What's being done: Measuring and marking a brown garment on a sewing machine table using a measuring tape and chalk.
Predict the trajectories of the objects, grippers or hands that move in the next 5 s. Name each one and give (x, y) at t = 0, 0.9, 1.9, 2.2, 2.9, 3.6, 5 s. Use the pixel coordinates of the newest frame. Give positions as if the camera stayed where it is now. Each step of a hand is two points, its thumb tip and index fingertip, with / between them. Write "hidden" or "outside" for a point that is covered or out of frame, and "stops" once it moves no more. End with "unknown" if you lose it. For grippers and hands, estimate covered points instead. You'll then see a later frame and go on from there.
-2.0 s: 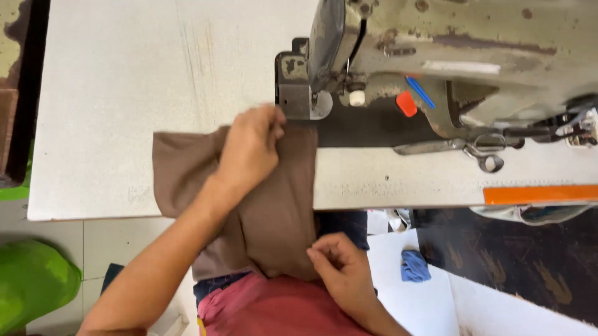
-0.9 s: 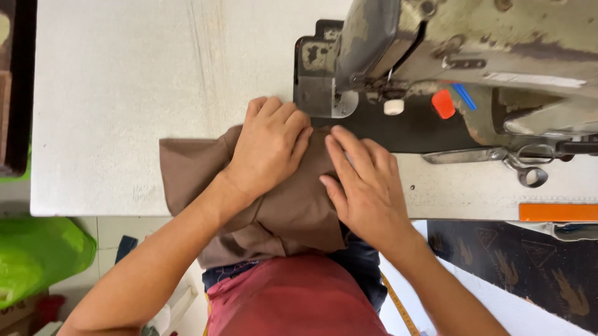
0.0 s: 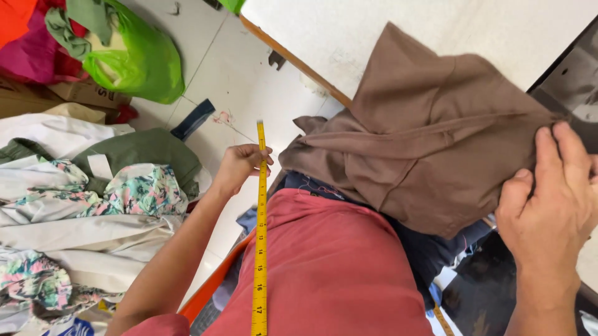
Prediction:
brown garment: (435, 140) (455, 169) (496, 160) (497, 159) (486, 168) (487, 160) (452, 153)
yellow measuring tape: (262, 219) (403, 182) (417, 161) (425, 159) (408, 166) (414, 156) (542, 124)
left hand: (266, 155)/(271, 161) (547, 127)/(535, 128) (560, 112)/(554, 111) (562, 107)/(550, 111) (550, 127)/(536, 124) (550, 126)/(531, 124) (528, 110)/(505, 107)
right hand: (526, 174)/(543, 129) (535, 177)/(568, 136) (551, 170)/(584, 136) (547, 170)/(569, 145) (540, 170)/(570, 143) (531, 172)/(575, 133) outside

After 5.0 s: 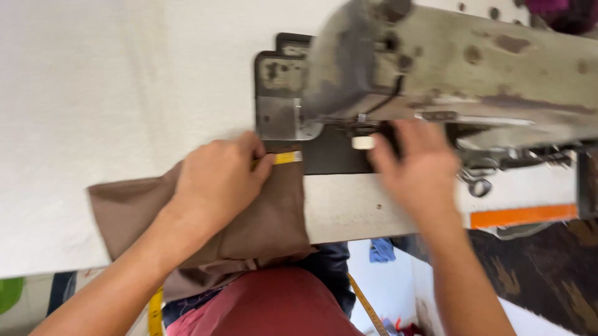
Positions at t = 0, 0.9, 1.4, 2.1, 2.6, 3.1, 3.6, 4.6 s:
brown garment: (243, 229) (235, 231) (234, 235) (240, 255) (240, 240) (237, 239) stops
yellow measuring tape: (286, 158) (284, 157) (286, 157) (278, 205) (285, 201) stops
orange tailor's chalk: hidden (281, 143) (297, 142) (393, 127) stops
left hand: (267, 157)/(255, 160) (264, 153)/(253, 159) (265, 157)/(254, 159) (273, 182)/(260, 178) (275, 158)/(271, 162) (273, 159)/(270, 162) (276, 150)/(269, 152) (275, 165)/(271, 173)
right hand: (378, 140)/(394, 121) (289, 146)/(291, 157) (295, 140)/(297, 153) (291, 186)/(285, 169) (304, 170)/(300, 153) (328, 143)/(331, 150) (304, 152)/(306, 153) (320, 131)/(324, 129)

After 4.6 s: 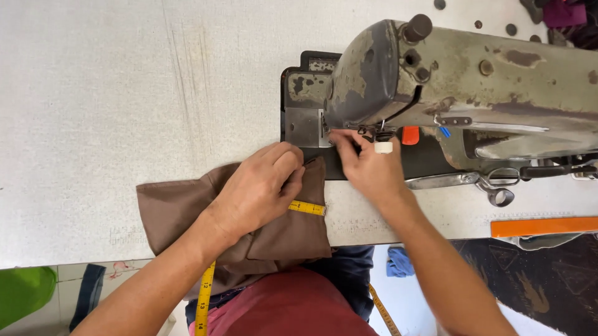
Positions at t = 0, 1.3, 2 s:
left hand: (300, 170)/(296, 176) (313, 168)/(313, 170) (316, 157)/(311, 159)
right hand: (341, 140)/(344, 138) (322, 174)/(326, 160) (339, 163)/(338, 162)

